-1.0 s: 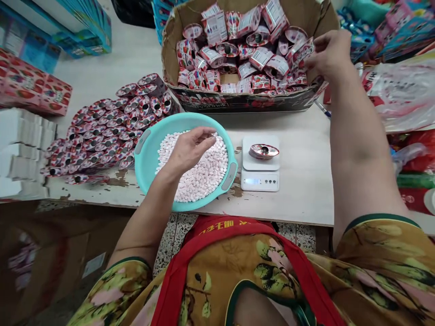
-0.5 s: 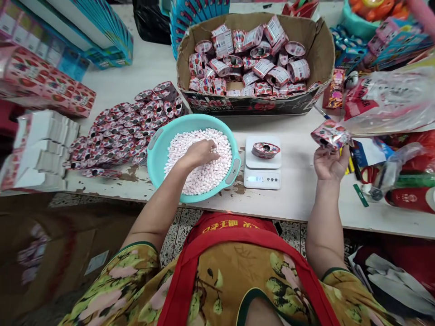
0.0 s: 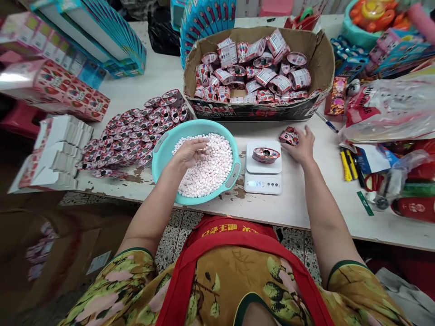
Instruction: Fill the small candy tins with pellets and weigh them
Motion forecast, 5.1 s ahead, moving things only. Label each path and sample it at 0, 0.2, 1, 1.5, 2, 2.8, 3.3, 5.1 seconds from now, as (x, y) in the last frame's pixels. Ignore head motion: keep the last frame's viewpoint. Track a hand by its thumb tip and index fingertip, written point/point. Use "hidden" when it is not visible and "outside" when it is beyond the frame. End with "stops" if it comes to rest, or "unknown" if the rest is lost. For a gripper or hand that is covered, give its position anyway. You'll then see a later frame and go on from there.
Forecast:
small pink and red oval candy tin: (266, 155) (266, 155) (271, 156) (118, 169) (127, 171) stops
small pink and red oval candy tin: (290, 137) (291, 136) (342, 184) (306, 179) (255, 156) (204, 157) (199, 154) (211, 152)
left hand: (208, 147)/(209, 144) (229, 150)/(229, 149) (273, 161)/(273, 154) (127, 165)/(110, 161) (193, 147)/(194, 141) unknown
right hand: (282, 144)/(295, 129) (285, 142)/(293, 128) (350, 188)/(346, 178) (308, 179)/(311, 172) (245, 162)/(252, 148) (198, 165)/(198, 155) (192, 164)/(196, 159) (200, 161)/(205, 145)

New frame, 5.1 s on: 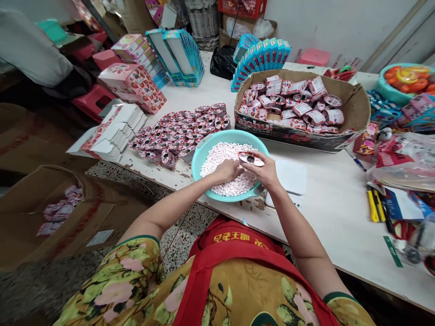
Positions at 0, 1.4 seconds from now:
small pink and red oval candy tin: (251, 159) (273, 166)
left hand: (244, 171)/(239, 170) (238, 158)/(235, 154)
right hand: (242, 164)/(246, 152) (266, 169)/(270, 157)

